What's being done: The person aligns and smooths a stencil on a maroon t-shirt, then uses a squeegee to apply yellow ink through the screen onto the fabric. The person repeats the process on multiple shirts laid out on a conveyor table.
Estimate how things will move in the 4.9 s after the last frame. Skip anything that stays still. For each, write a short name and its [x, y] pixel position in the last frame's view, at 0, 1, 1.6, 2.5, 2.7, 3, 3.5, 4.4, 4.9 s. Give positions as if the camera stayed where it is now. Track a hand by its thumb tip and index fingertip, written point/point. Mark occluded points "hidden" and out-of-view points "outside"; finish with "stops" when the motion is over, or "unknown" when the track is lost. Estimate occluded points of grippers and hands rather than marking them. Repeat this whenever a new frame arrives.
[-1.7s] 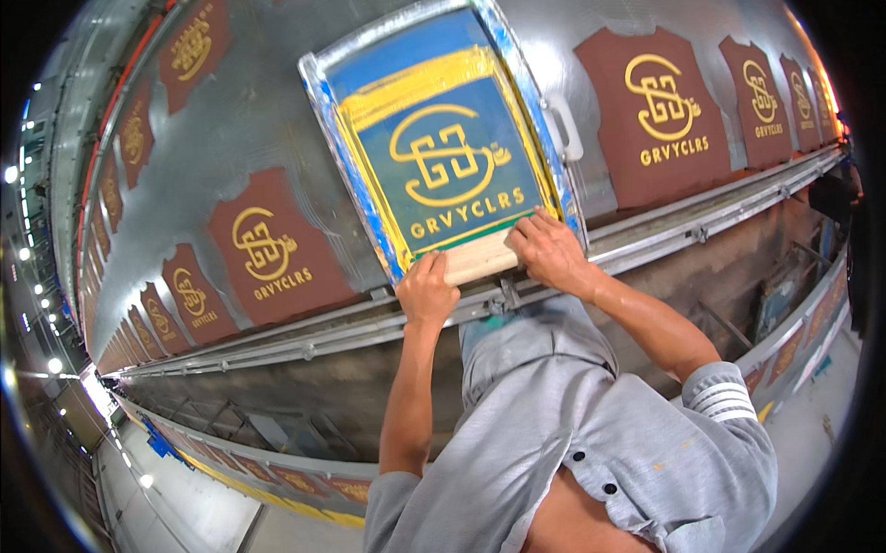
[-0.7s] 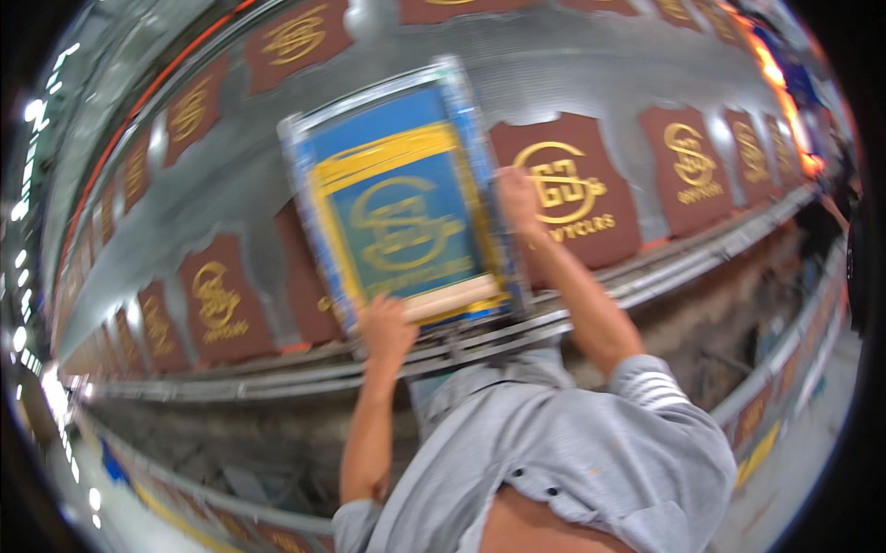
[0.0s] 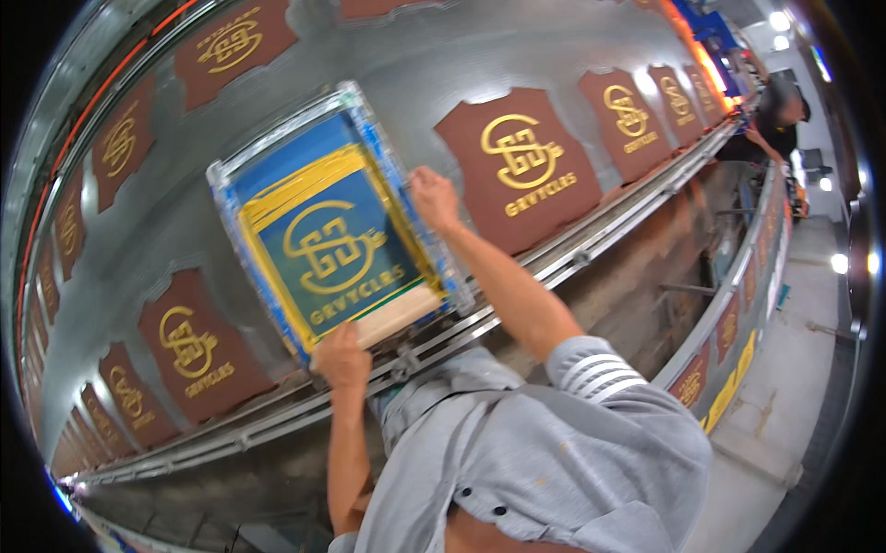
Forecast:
blue screen printing frame: [330, 229] [325, 236] [325, 236] [295, 246] [209, 301] [202, 310] [197, 318] stops
wooden squeegee: [385, 319] [315, 216] [376, 333] [346, 336] [253, 384] [242, 390] [237, 391] [186, 317] [232, 400]
left hand: [356, 344]/[356, 325] [282, 241]/[287, 226] [345, 355]/[345, 334] [318, 358]/[317, 342] [238, 399]/[234, 386] [222, 404]/[224, 391] [221, 406]/[222, 390] [168, 337]/[172, 320] [215, 413]/[215, 397]
right hand: [417, 177]/[417, 175] [359, 193]/[356, 191] [421, 315]/[415, 308] [389, 177]/[389, 178] [276, 256]/[278, 251] [251, 276]/[258, 272] [223, 302]/[229, 283] [211, 305]/[209, 303] [258, 391]/[253, 387]

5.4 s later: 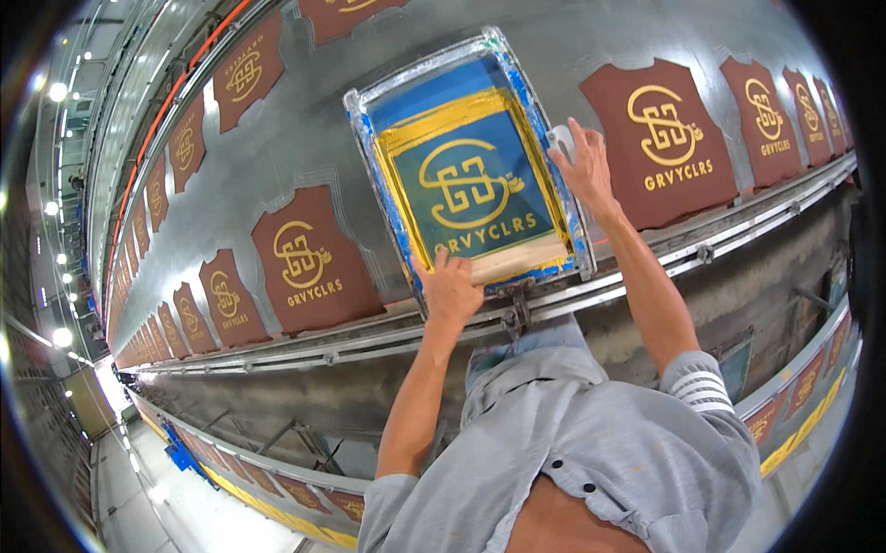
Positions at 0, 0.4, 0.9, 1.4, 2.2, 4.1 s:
blue screen printing frame: [464, 173] [438, 177] [319, 230] [315, 239] [305, 237] [250, 269]
wooden squeegee: [501, 264] [482, 274] [352, 312] [346, 318] [300, 218] [285, 330]
left hand: [470, 284]/[466, 264] [453, 293]/[456, 273] [330, 325]/[333, 309] [329, 327]/[332, 314] [278, 233]/[284, 223] [273, 339]/[274, 331]
right hand: [551, 155]/[562, 132] [533, 121]/[537, 131] [376, 202]/[385, 207] [371, 204]/[380, 205] [328, 204]/[328, 204] [292, 243]/[290, 239]

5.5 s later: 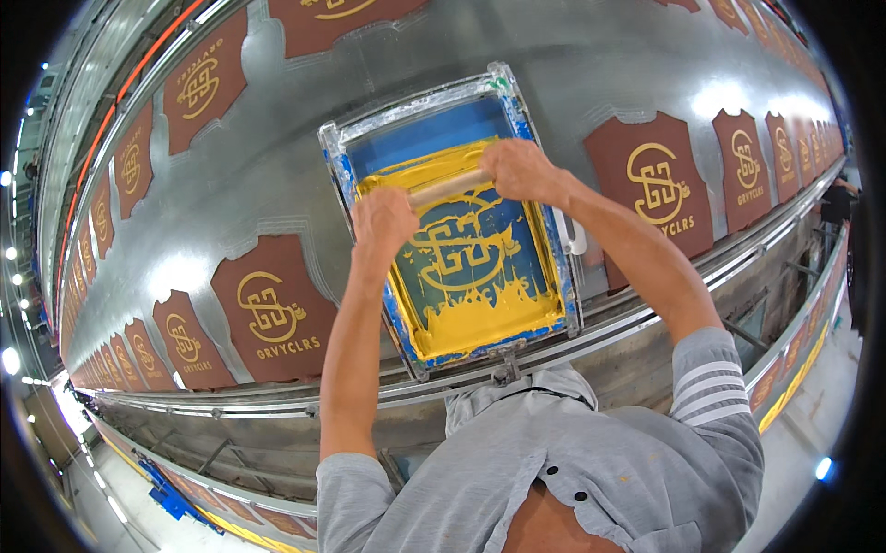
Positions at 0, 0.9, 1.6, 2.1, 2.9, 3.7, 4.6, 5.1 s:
blue screen printing frame: [448, 225] [448, 225] [450, 227] [308, 266] [279, 281] stops
wooden squeegee: [446, 188] [486, 319] [493, 320] [353, 359] [314, 364] [263, 260] [309, 374] [317, 367]
left hand: [404, 211]/[405, 206] [444, 332]/[449, 312] [462, 335]/[462, 317] [329, 370]/[331, 362] [292, 373]/[295, 360] [235, 278]/[241, 264] [286, 381]/[285, 371] [297, 377]/[296, 365]
right hand: [500, 178]/[494, 178] [531, 307]/[528, 303] [548, 178]/[550, 171] [402, 233]/[403, 226] [330, 250]/[338, 243] [295, 250]/[296, 247] [339, 373]/[337, 365] [344, 240]/[356, 229]

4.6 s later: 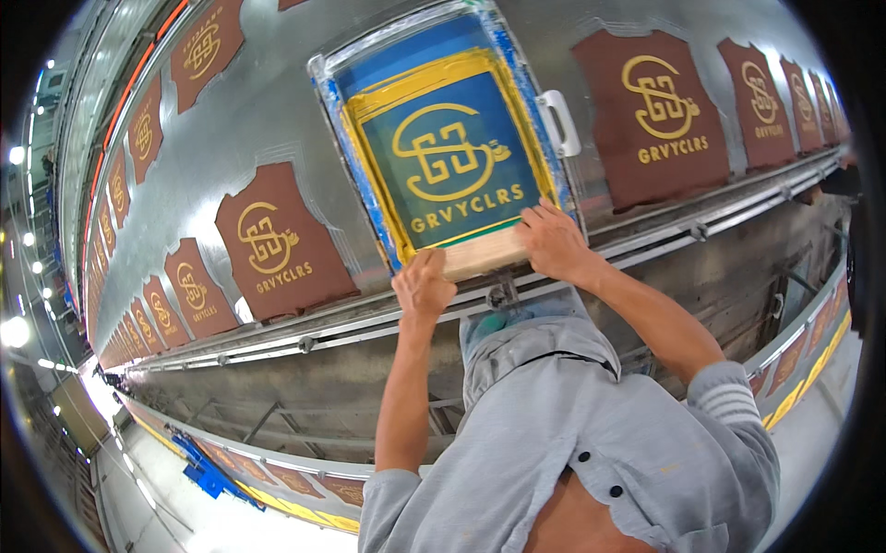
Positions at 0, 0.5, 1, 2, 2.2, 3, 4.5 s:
blue screen printing frame: [440, 138] [438, 140] [300, 198] [273, 217] [273, 217] [273, 217] [211, 256]
wooden squeegee: [480, 254] [490, 245] [337, 292] [301, 278] [273, 232] [273, 238] [243, 319]
left hand: [437, 273]/[440, 257] [456, 264]/[458, 246] [316, 307]/[319, 291] [283, 292]/[286, 282] [258, 245]/[263, 239] [252, 253]/[254, 239] [234, 329]/[231, 321]
right hand: [529, 244]/[525, 235] [544, 86]/[545, 83] [366, 153]/[372, 152] [289, 223]/[295, 209] [300, 216]/[301, 212] [302, 226]/[300, 223] [236, 232]/[242, 227]

